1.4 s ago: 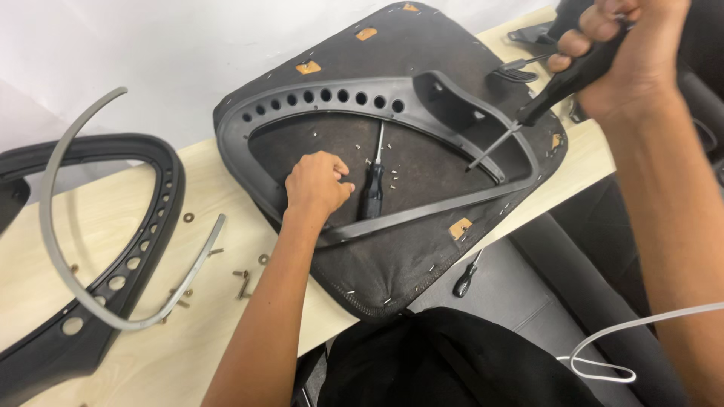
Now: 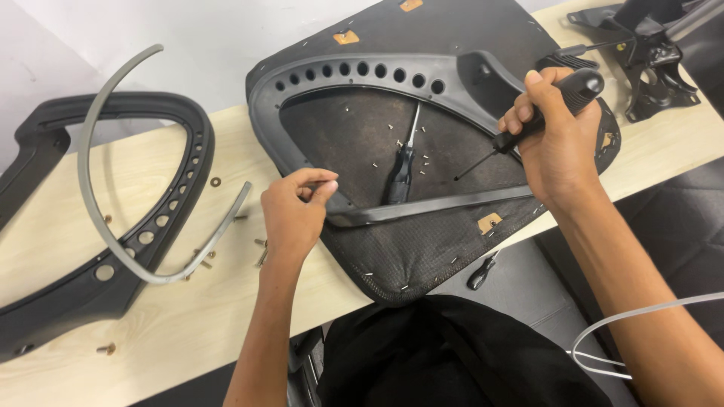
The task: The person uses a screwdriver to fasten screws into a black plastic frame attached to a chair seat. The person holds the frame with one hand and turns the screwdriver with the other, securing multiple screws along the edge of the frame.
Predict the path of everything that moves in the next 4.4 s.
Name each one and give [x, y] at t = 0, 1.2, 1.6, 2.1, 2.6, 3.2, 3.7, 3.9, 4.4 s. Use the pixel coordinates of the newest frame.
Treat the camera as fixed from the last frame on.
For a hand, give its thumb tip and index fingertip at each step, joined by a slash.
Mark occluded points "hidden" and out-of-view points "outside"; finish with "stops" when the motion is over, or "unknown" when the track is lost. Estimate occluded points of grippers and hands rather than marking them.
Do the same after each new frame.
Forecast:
large black-handled screwdriver: [532, 122] [528, 134] [528, 139] [531, 140] stops
left hand: [333, 187]/[332, 180] [343, 206]/[343, 197] [342, 203]/[344, 190] [344, 205]/[354, 187] [338, 202]/[354, 188] [357, 206]/[336, 188] [362, 198]/[343, 179] [360, 202]/[335, 177] [351, 200]/[350, 188]
right hand: [534, 77]/[540, 94] [518, 98]/[530, 107] [517, 101]/[528, 110] [525, 103]/[537, 111] [526, 103]/[540, 112] [525, 104]/[540, 113] [527, 101]/[539, 112] [529, 100]/[542, 110] [528, 104]/[539, 115]

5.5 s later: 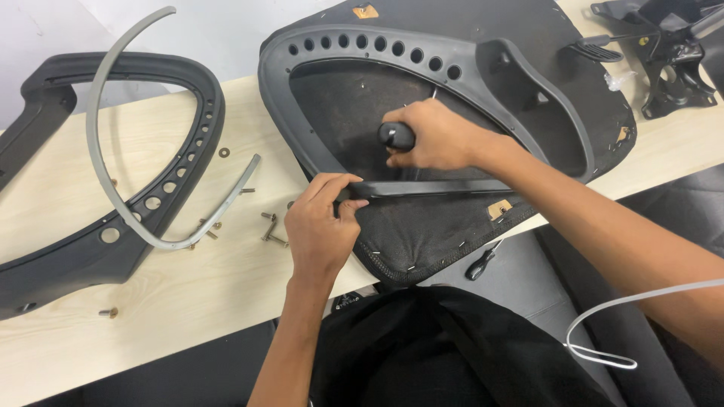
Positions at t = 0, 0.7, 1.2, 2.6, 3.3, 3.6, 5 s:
large black-handled screwdriver: [397, 140] [363, 141] [366, 152] [462, 115] [478, 116] [478, 116] [493, 106]
black plastic armrest frame with holes: [446, 57] [434, 51] [440, 65] [429, 49] [452, 54] [454, 53] [437, 51]
left hand: [354, 202]/[355, 182] [332, 190]/[333, 181] [300, 156]/[272, 152] [312, 144]/[308, 144] [316, 152]/[312, 150] [318, 153]/[315, 145] [319, 151]/[312, 152]
right hand: [392, 167]/[398, 145] [350, 165]/[355, 149] [317, 153]/[326, 138] [438, 75]/[445, 71] [462, 73]/[469, 69] [462, 73]/[469, 70] [471, 61]/[474, 64]

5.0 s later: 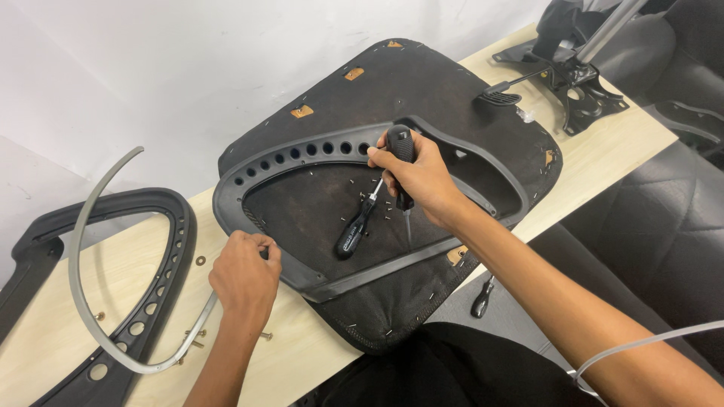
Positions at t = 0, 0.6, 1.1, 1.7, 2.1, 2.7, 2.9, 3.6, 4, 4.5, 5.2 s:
large black-handled screwdriver: [404, 181] [389, 197] [386, 214] [298, 222] [286, 221] [286, 224] [287, 222] [285, 220] [289, 218] [291, 220] [285, 225]
black plastic armrest frame with holes: [358, 137] [358, 143] [353, 149] [360, 158] [375, 150] stops
small silver screw: hidden hidden hidden [272, 257] [275, 251] [252, 276] [251, 275] stops
left hand: [273, 245]/[268, 247] [275, 257]/[270, 255] [272, 261]/[269, 258] [273, 263]/[267, 267] [282, 261]/[236, 266] [282, 261]/[256, 255] [282, 262]/[258, 256] [277, 258]/[262, 253] [273, 258]/[261, 254] [271, 256]/[260, 252] [262, 255]/[265, 253]
right hand: [372, 151]/[378, 150] [362, 186]/[375, 157] [364, 210]/[373, 171] [291, 219]/[301, 174] [281, 219]/[289, 179] [280, 223]/[285, 185] [281, 223]/[287, 182] [283, 218]/[289, 181] [287, 217]/[296, 178] [288, 220]/[298, 181] [281, 236]/[291, 192]

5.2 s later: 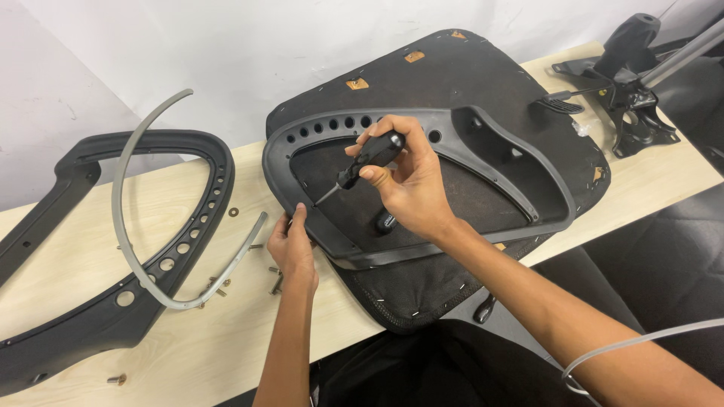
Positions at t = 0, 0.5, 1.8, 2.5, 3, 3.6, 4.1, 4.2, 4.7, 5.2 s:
large black-handled screwdriver: [360, 166] [347, 160] [318, 149] [338, 156] [326, 152] [327, 155] [324, 160] [315, 160] [321, 159] [325, 162]
left hand: [302, 208]/[300, 208] [307, 209]/[305, 208] [312, 211]/[307, 206] [321, 219]/[307, 210] stops
right hand: [356, 175]/[371, 135] [334, 166]/[347, 135] [307, 143]/[302, 110] [342, 138]/[336, 104] [312, 156]/[330, 110] [309, 151]/[333, 121] [304, 163]/[325, 127] [312, 182]/[320, 141] [310, 174]/[325, 134] [308, 170]/[331, 133]

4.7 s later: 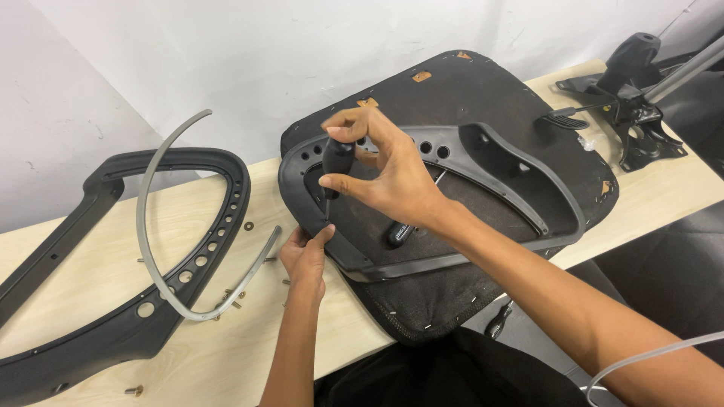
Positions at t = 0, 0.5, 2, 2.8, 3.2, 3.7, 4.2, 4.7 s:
right hand: [325, 184]/[340, 146] [323, 180]/[346, 145] [329, 186]/[344, 151] [323, 176]/[348, 143] [332, 172]/[356, 137] [319, 185]/[330, 141] [316, 186]/[332, 135] [316, 172]/[344, 135]

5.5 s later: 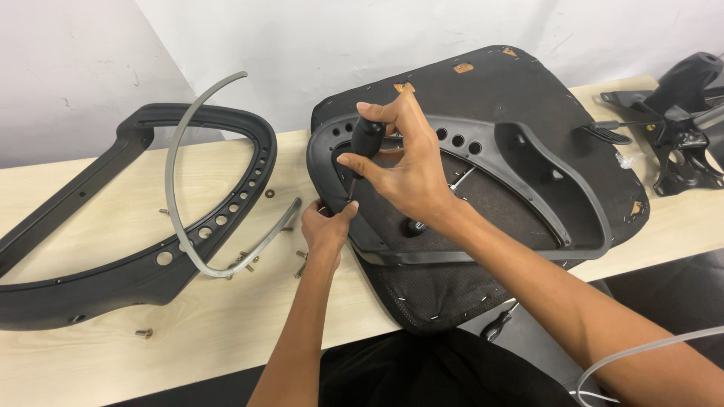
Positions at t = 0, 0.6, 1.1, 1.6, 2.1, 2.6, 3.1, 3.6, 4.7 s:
large black-handled screwdriver: [361, 153] [367, 150] [363, 150] [375, 155] [443, 140] [521, 164] [479, 196] [479, 204] [471, 202]
black plastic armrest frame with holes: [467, 131] [472, 134] [471, 131] [470, 132] [430, 120] [460, 131] [468, 137] [465, 132] [469, 129]
left hand: [357, 206]/[333, 204] [358, 207]/[336, 203] [356, 204]/[336, 201] [357, 205]/[337, 200] [351, 208]/[331, 200] [352, 211]/[333, 201] [353, 204]/[332, 191] stops
right hand: [342, 161]/[360, 112] [354, 166]/[362, 116] [347, 154]/[366, 118] [351, 148]/[386, 123] [453, 121]/[495, 100] [470, 120]/[475, 120] [415, 204]/[423, 191] [419, 200]/[425, 200] [406, 210]/[411, 200]

